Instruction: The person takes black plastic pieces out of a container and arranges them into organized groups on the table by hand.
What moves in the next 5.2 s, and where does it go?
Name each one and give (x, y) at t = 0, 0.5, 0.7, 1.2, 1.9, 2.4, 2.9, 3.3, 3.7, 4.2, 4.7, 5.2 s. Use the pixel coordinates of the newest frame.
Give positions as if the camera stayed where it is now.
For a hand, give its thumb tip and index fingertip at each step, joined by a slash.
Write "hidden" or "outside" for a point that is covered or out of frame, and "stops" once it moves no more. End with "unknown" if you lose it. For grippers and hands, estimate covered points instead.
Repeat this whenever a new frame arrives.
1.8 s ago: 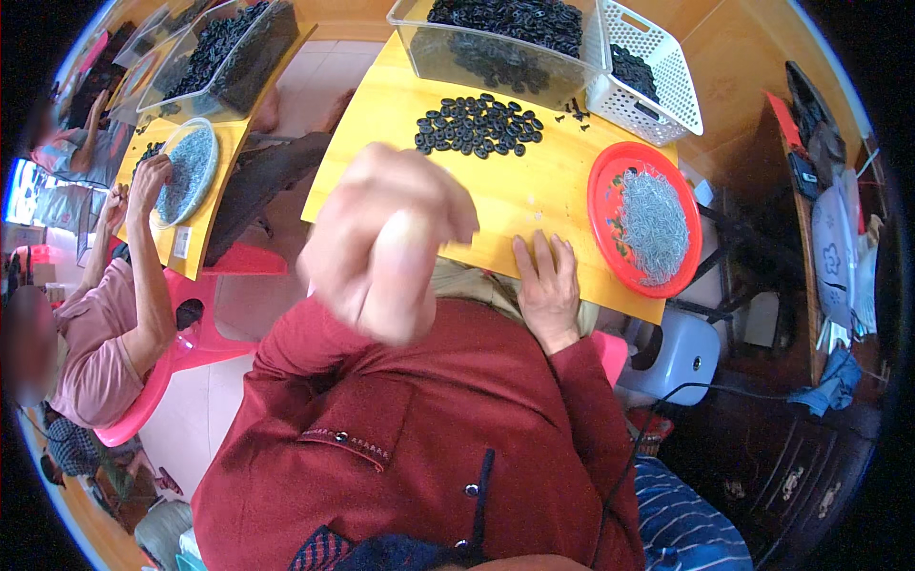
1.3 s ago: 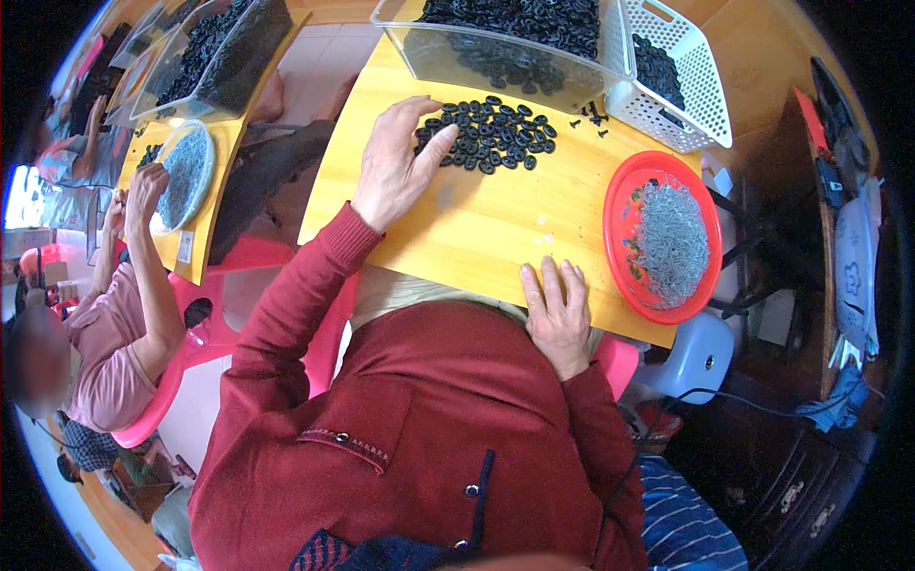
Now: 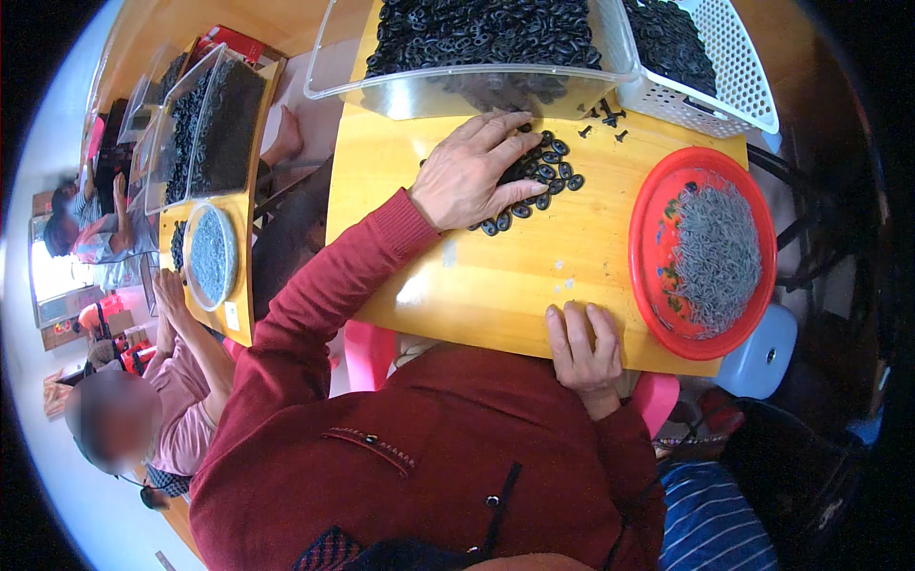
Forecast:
spread batch of black oval plastic pieces: (518, 174) (520, 183) (515, 184) (522, 188) (516, 187) (506, 190) stops
left hand: (538, 189)/(532, 136) (526, 202)/(524, 149) (496, 204)/(488, 149) (516, 207)/(508, 152) (569, 210)/(570, 156) (579, 225)/(582, 173) (448, 97)/(430, 68) (459, 90)/(435, 90) (466, 93)/(445, 92) (468, 96)/(444, 96) (447, 40)/(370, 7) outside/(451, 16)
right hand: (557, 323)/(557, 310) (555, 326)/(555, 307) (555, 324)/(554, 305) (557, 325)/(556, 302) (559, 328)/(557, 301) (560, 334)/(556, 307) (547, 166)/(554, 131) (511, 13)/outside (489, 13)/(508, 14) (441, 30)/(463, 53) (443, 24)/(445, 47) (450, 17)/(466, 37)

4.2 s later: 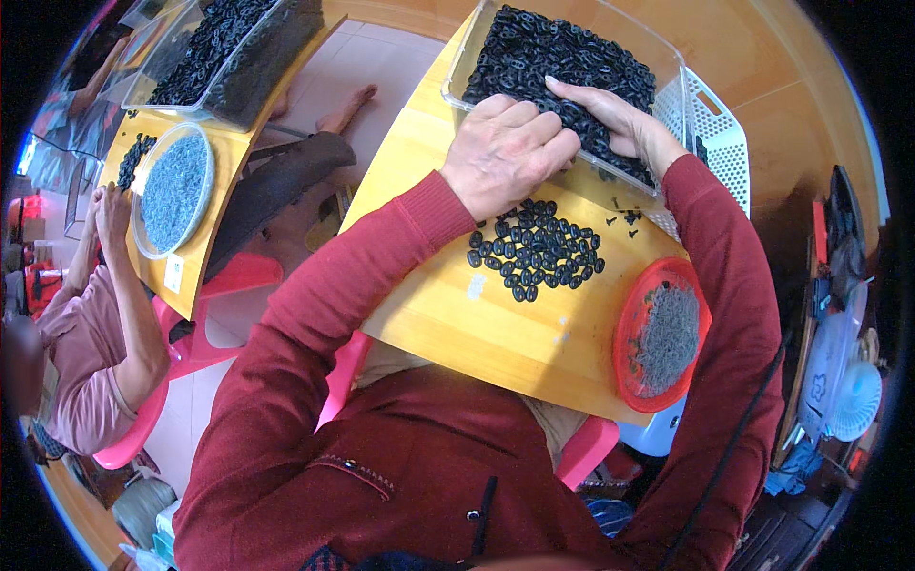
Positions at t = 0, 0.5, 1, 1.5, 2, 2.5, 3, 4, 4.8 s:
handful of black oval plastic pieces: hidden hidden hidden (552, 99) (579, 83) (602, 63) (589, 34) (613, 47) (603, 51)
left hand: (564, 160)/(552, 152) (597, 119)/(555, 45) (562, 55)/(556, 74) (554, 65)/(534, 84) (565, 37)/(560, 58) (597, 20)/(617, 38) (572, 2)/(593, 14) (587, 7)/(607, 19) (588, 16)/(607, 24)
right hand: (546, 82)/(539, 107) (551, 79)/(531, 94) (554, 74)/(544, 92) (554, 67)/(554, 82) (590, 38)/(584, 46) (618, 27)/(599, 33) (600, 13)/(589, 18) (639, 17)/(625, 15) (614, 18)/(611, 18)

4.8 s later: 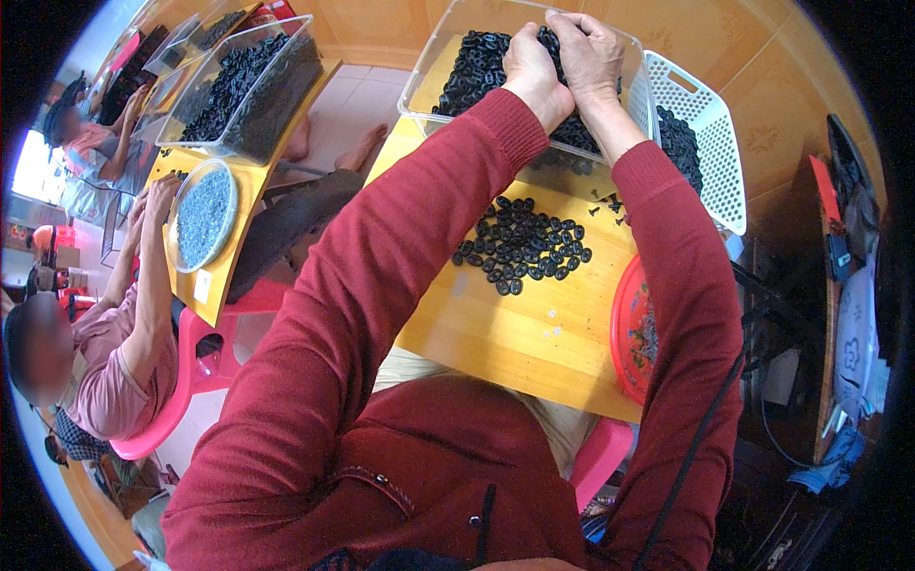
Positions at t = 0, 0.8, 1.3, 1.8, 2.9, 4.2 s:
handful of black oval plastic pieces: (552, 51) (549, 55) (547, 55) (542, 52) (406, 220) (455, 210)
left hand: (528, 23)/(552, 27) (535, 27)/(565, 24) (533, 28)/(564, 28) (524, 24)/(549, 27) (371, 188)/(404, 187) (428, 178)/(454, 180)
right hand: (550, 18)/(552, 19) (546, 13)/(546, 20) (545, 13)/(544, 20) (540, 13)/(532, 20) (374, 204)/(382, 201) (442, 179)/(442, 175)

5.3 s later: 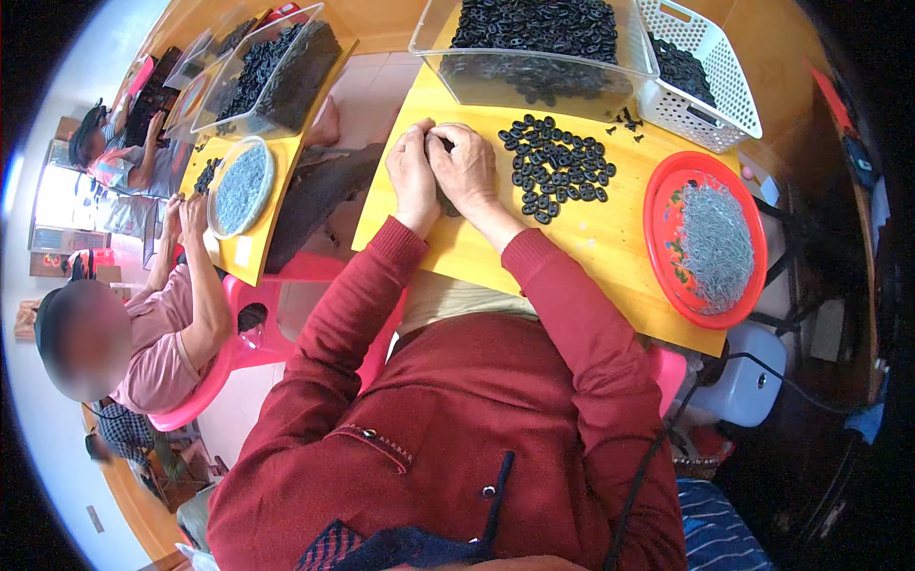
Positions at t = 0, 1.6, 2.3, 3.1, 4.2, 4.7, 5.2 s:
left hand: (412, 128)/(431, 122) (425, 147)/(430, 138) (440, 166)/(442, 151) (429, 196)/(432, 178) (428, 278)/(439, 269) (454, 284)/(472, 281) unknown
right hand: (428, 135)/(431, 133) (467, 140)/(457, 132) (467, 156)/(456, 149) (473, 195)/(458, 191) (487, 235)/(475, 226) (510, 223)/(495, 208) (493, 235)/(477, 221)

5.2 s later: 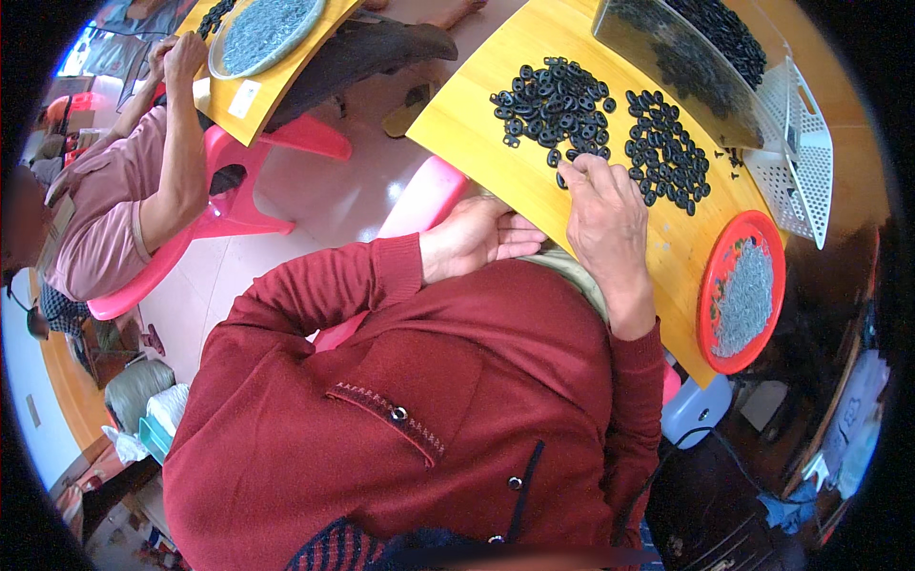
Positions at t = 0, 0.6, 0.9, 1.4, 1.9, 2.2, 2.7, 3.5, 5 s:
right hand: (578, 189)/(567, 165) (578, 187)/(560, 161) (570, 178)/(551, 151) (570, 182)/(551, 156) (578, 183)/(561, 164) (593, 181)/(576, 163) (617, 186)/(603, 146) (614, 177)/(599, 144) (608, 172)/(590, 142)

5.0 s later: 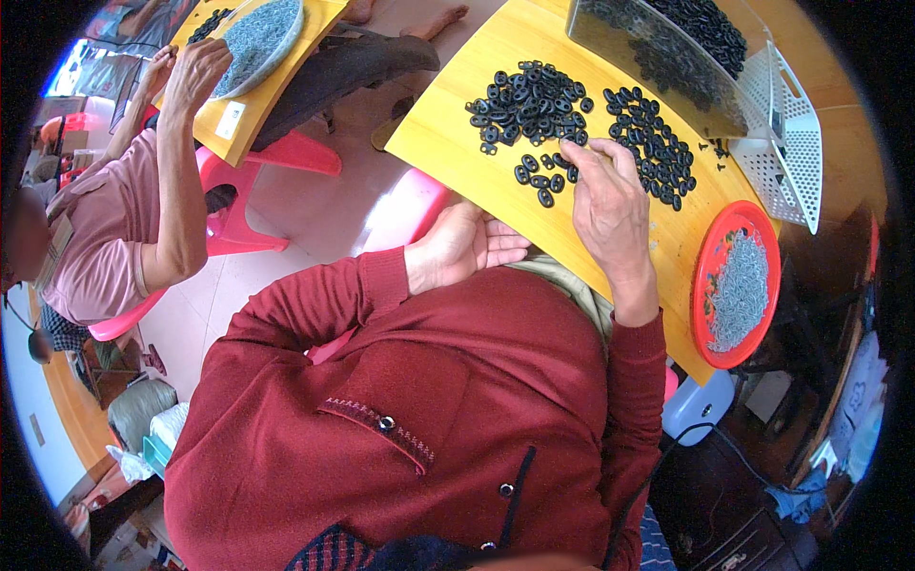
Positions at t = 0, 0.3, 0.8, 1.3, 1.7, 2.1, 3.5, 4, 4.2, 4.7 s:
small cluster of black oval plastic pieces: (545, 176) (545, 176) (540, 179) (546, 178) (556, 182) (571, 182) (580, 161) (600, 169) (620, 171) hidden
right hand: (590, 173)/(569, 144) (586, 184)/(566, 156) (561, 194)/(552, 173) (522, 213)/(526, 181) (529, 217)/(529, 194) (551, 210)/(549, 189) (571, 180)/(567, 159) (572, 189)/(570, 170) (589, 195)/(593, 176) (577, 181)/(578, 161)

